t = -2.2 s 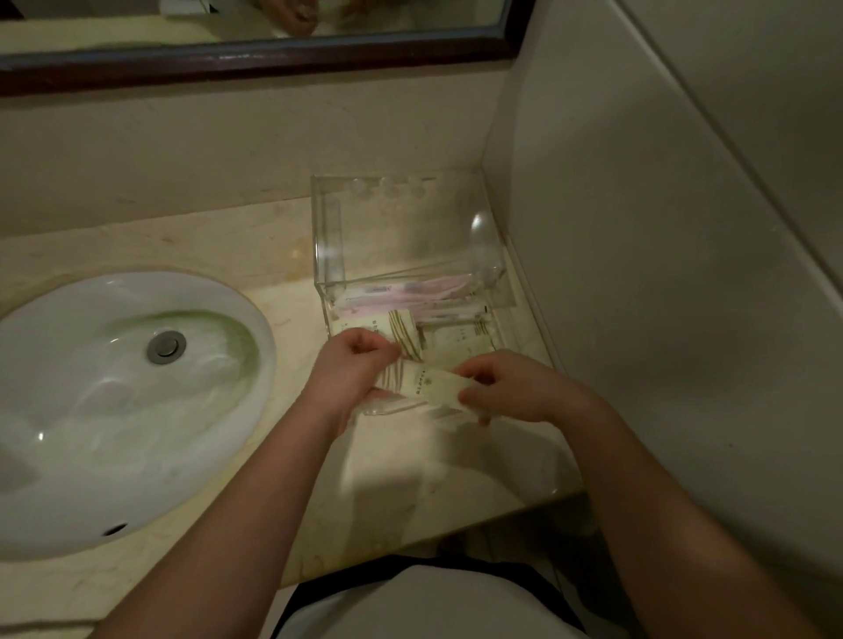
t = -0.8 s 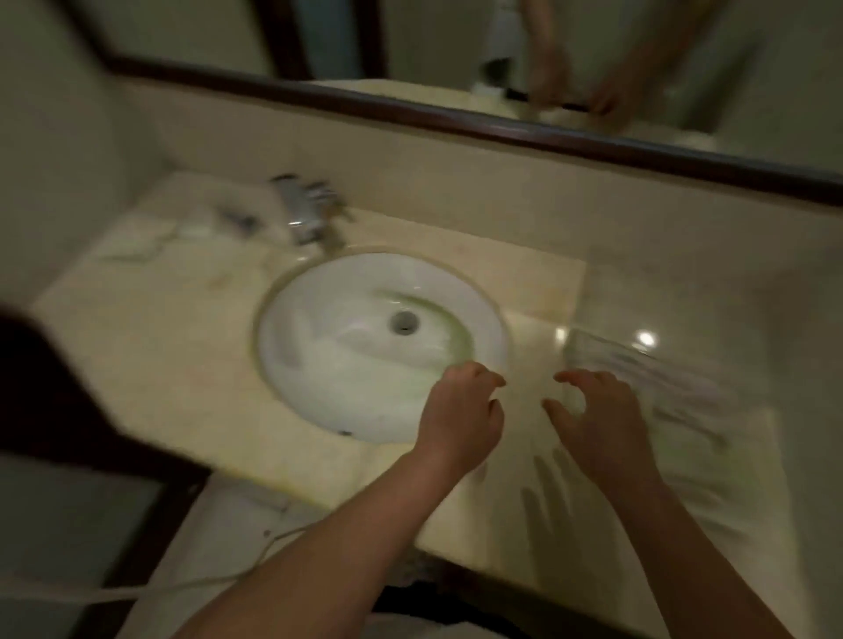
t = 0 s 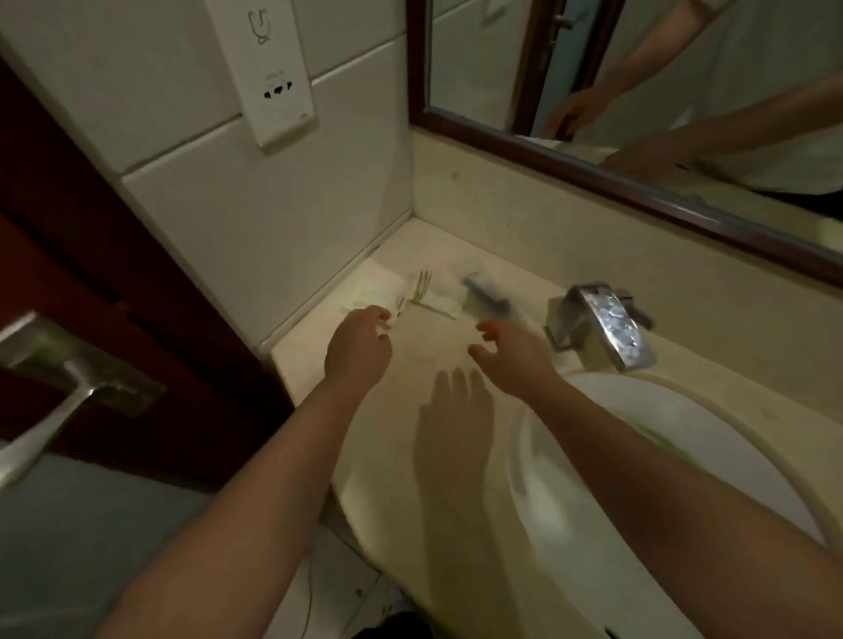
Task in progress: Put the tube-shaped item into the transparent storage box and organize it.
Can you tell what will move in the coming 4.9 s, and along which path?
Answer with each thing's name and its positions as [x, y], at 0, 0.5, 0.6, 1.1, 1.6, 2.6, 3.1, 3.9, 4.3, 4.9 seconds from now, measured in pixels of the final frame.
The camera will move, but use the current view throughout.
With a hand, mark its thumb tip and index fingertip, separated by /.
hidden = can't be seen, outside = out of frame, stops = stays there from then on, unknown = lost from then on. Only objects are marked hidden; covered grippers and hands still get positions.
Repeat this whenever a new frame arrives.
small cream striped packet: [373, 298] [388, 307] [385, 305] [386, 296] [449, 311] outside outside outside outside hidden
white packet with green stripes: [436, 294] [436, 294] [428, 290] [475, 285] [507, 350] outside outside outside outside outside
small tube in translucent wrapper: [487, 295] [487, 295] [487, 295] [499, 305] [514, 317] outside outside outside outside outside
left hand: [380, 337]/[386, 314] [383, 314]/[389, 285] [383, 314]/[382, 291] [391, 304]/[387, 308] [455, 306]/[459, 307] outside outside outside outside outside
right hand: [467, 345]/[477, 326] [444, 295]/[449, 273] [443, 303]/[447, 280] [482, 295]/[493, 294] [503, 352]/[515, 360] outside outside outside outside outside

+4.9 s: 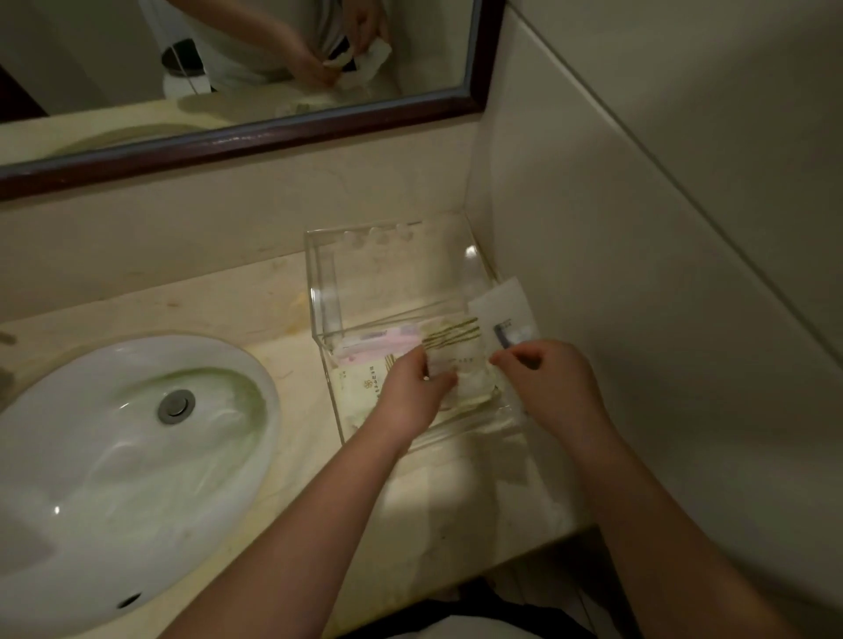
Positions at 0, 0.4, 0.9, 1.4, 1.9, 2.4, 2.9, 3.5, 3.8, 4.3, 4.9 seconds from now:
white packet with green stripes: [457, 358] [467, 376] [449, 364] stops
small tube in translucent wrapper: [510, 333] [518, 347] [421, 401] [410, 420] [410, 416] [408, 366] stops
transparent storage box drawer: [421, 382] [421, 382] [421, 382] [419, 389] [419, 387] [425, 381] [418, 369] [413, 345] [414, 345] [414, 347] [410, 341]
left hand: [451, 376]/[455, 363] [446, 362]/[445, 351] [306, 363]/[306, 343] [350, 435]/[354, 422] [342, 426]/[358, 421] [340, 418]/[354, 402] [333, 399]/[341, 384] [354, 359]/[336, 364] [352, 363]/[333, 367] [351, 367]/[336, 374] [347, 356]/[334, 368]
right hand: [495, 352]/[493, 363] [514, 353]/[546, 300] [426, 414]/[406, 368] [409, 417]/[391, 403] [407, 411]/[388, 382] [509, 361]/[518, 334] [508, 365]/[496, 358] [451, 324]/[503, 335] [437, 335]/[494, 320] [416, 326]/[495, 314] [434, 345]/[499, 335]

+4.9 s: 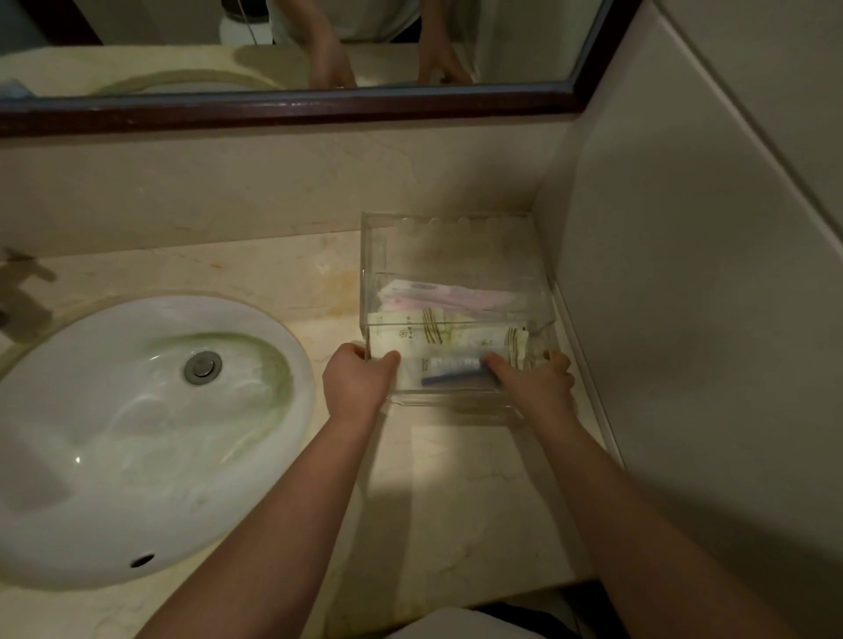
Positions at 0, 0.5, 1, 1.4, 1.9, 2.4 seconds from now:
transparent storage box drawer: [453, 343] [451, 314] [449, 304] [446, 298] [450, 291] [449, 271]
left hand: [394, 352]/[379, 362] [402, 338]/[353, 325] [421, 327]/[362, 311] [417, 321]/[364, 312] [440, 355]/[364, 295] [432, 322]/[368, 290]
right hand: [486, 355]/[552, 354] [484, 323]/[549, 321] [473, 326]/[551, 317] [473, 319]/[551, 316] [477, 318]/[556, 308] [493, 323]/[557, 281]

